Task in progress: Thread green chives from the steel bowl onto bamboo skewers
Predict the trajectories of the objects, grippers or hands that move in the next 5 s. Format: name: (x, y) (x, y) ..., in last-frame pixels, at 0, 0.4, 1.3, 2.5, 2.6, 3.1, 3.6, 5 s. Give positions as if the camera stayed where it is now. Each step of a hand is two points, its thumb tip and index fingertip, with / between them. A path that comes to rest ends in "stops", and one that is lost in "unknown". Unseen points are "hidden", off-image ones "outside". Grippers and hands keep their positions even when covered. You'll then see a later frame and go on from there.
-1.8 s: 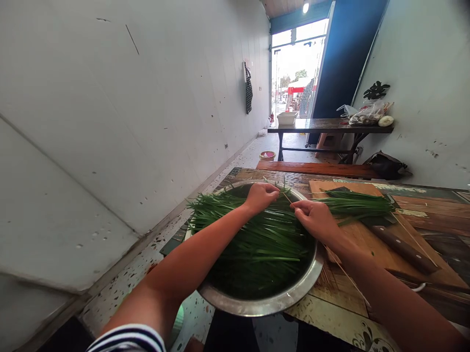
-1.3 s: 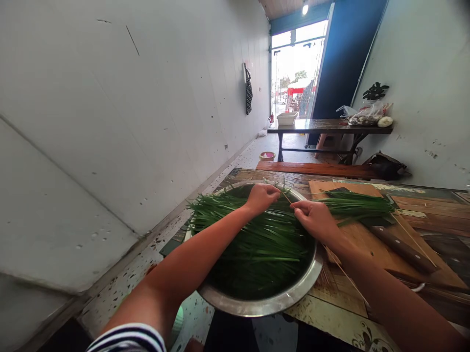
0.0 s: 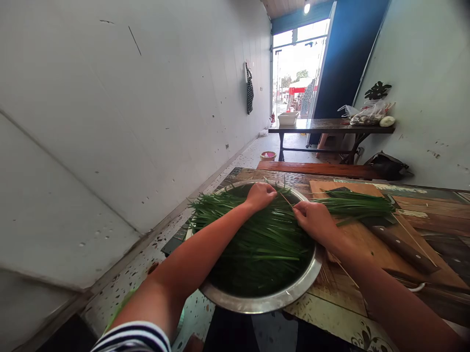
left hand: (276, 193)/(276, 195) (277, 193)/(277, 194) (278, 207)/(280, 203) (277, 191)/(277, 188) (277, 191)/(277, 188) (275, 192)/(278, 188) (278, 200)/(286, 199) (275, 195)/(275, 195)

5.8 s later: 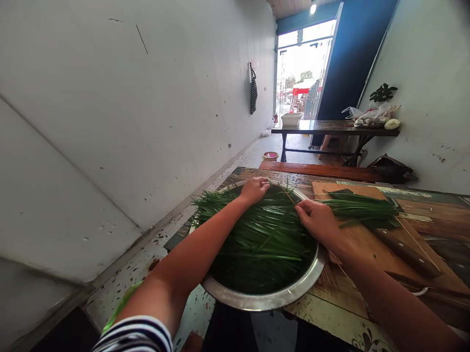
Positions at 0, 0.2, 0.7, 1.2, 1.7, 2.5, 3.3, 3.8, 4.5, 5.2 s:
left hand: (271, 187)/(271, 186) (275, 200)/(274, 199) (274, 198)/(276, 198) (276, 192)/(279, 190) (277, 192)/(280, 190) (284, 203)/(290, 201) (275, 199)/(278, 200) (272, 194)/(278, 192) (272, 193)/(279, 190) (278, 199)/(284, 198)

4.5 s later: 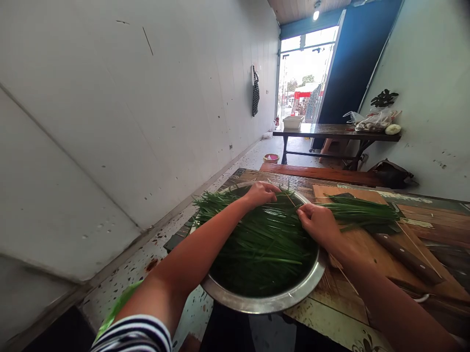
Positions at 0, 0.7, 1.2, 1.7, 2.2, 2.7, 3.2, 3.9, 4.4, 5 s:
left hand: (273, 195)/(280, 193) (279, 201)/(285, 201) (276, 198)/(278, 198) (277, 193)/(279, 193) (278, 193)/(279, 194) (279, 193)/(280, 195) (280, 193)/(281, 195) (281, 195)/(283, 193) (289, 203)/(293, 203) (276, 202)/(278, 202)

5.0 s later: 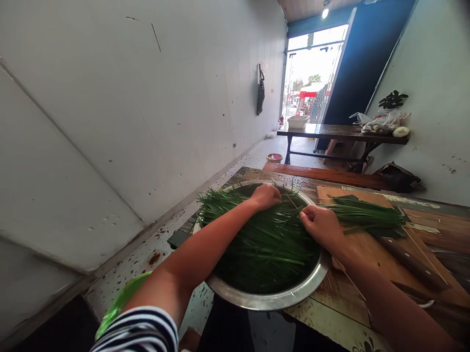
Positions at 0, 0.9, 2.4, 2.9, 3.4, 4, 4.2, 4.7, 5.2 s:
left hand: (279, 202)/(281, 201) (283, 195)/(282, 193) (290, 203)/(292, 201) (275, 200)/(278, 197) (277, 194)/(279, 194) (283, 194)/(284, 197) (282, 195)/(285, 196) (281, 193)/(284, 195) (285, 189)/(283, 197)

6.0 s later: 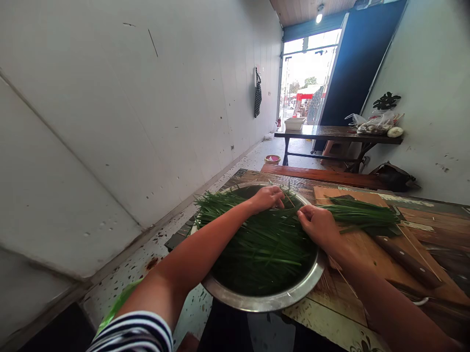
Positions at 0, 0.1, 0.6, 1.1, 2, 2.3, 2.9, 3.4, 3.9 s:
thin bamboo skewer: (319, 239) (320, 239) (319, 239) (319, 239) (331, 230) (341, 250) (322, 244) stops
small bunch of green chives: (269, 208) (269, 208) (268, 209) (269, 209) (288, 203) (270, 242) (280, 239) stops
left hand: (284, 195)/(285, 199) (286, 196)/(285, 201) (282, 194)/(283, 199) (283, 194)/(285, 198) (288, 211)/(284, 216) (254, 197)/(251, 200) (270, 201)/(274, 199) (273, 194)/(274, 197) (276, 198)/(276, 199)
right hand: (299, 212)/(297, 217) (299, 212)/(297, 217) (298, 212)/(297, 218) (299, 212)/(297, 218) (318, 196)/(315, 197) (303, 213)/(304, 222) (298, 216)/(299, 222) stops

